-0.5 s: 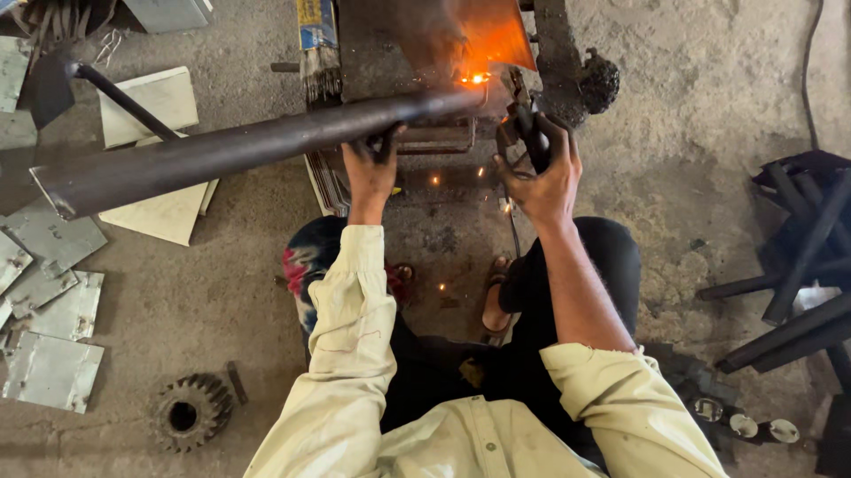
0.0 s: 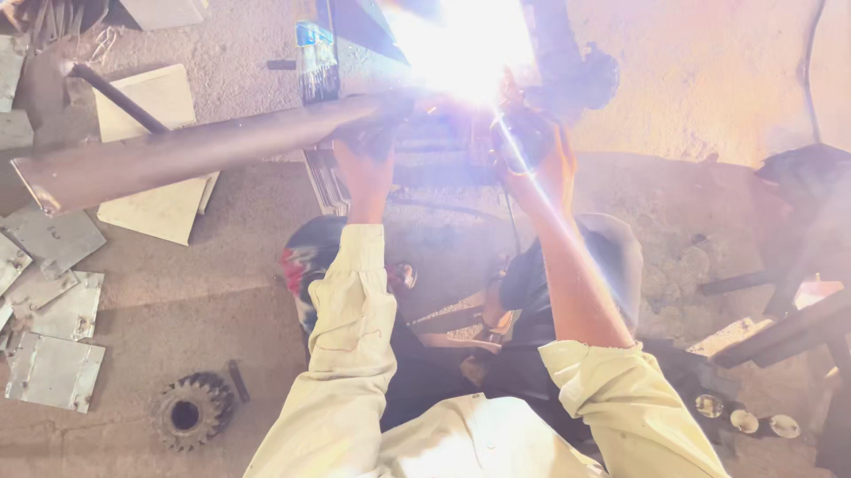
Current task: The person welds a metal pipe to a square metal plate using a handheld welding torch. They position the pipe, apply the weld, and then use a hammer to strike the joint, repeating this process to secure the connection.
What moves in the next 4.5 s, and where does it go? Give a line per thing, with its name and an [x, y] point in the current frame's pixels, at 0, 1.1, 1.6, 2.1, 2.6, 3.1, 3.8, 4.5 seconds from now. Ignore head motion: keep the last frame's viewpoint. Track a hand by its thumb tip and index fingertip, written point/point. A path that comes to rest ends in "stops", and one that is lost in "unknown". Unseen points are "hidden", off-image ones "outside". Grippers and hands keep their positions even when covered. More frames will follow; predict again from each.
long dark metal pipe: [253, 138] [247, 102] [247, 55] [259, 41] [267, 33] [289, 34] [313, 32] [332, 34]
handheld welding torch (electrode holder): [519, 130] [530, 139] [519, 148] [530, 150] [512, 162] [507, 168] [512, 165] [505, 171]
left hand: [393, 133]/[372, 124] [398, 115]/[370, 101] [408, 100]/[382, 88] [416, 95]/[392, 76] [416, 95]/[393, 76] [420, 94]/[400, 75] stops
right hand: [495, 151]/[523, 114] [493, 164]/[546, 139] [485, 167]/[534, 143] [505, 156]/[542, 142] [488, 174]/[525, 152] [484, 184]/[508, 155] [482, 186]/[526, 167] [484, 193]/[506, 172]

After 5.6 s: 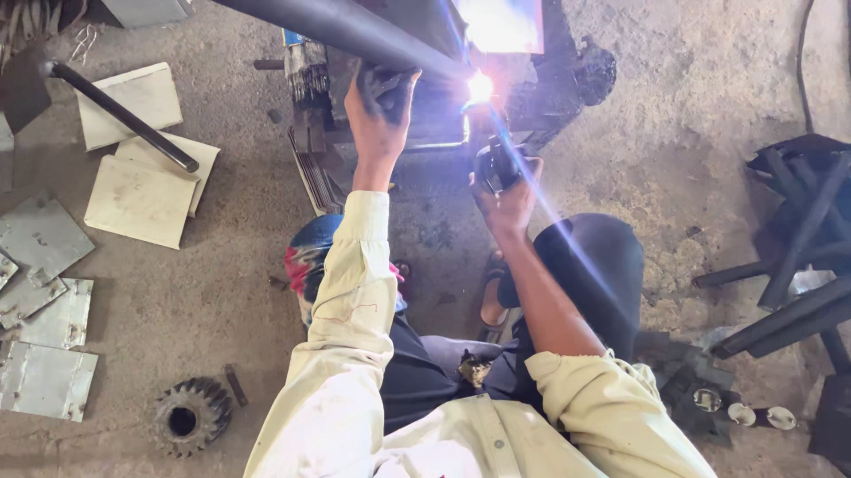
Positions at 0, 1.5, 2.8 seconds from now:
long dark metal pipe: [339, 27] [363, 35] [375, 38]
handheld welding torch (electrode holder): [500, 157] [492, 163] [537, 159]
right hand: [472, 178]/[511, 157] [475, 185]/[494, 155] [555, 164]/[551, 145]

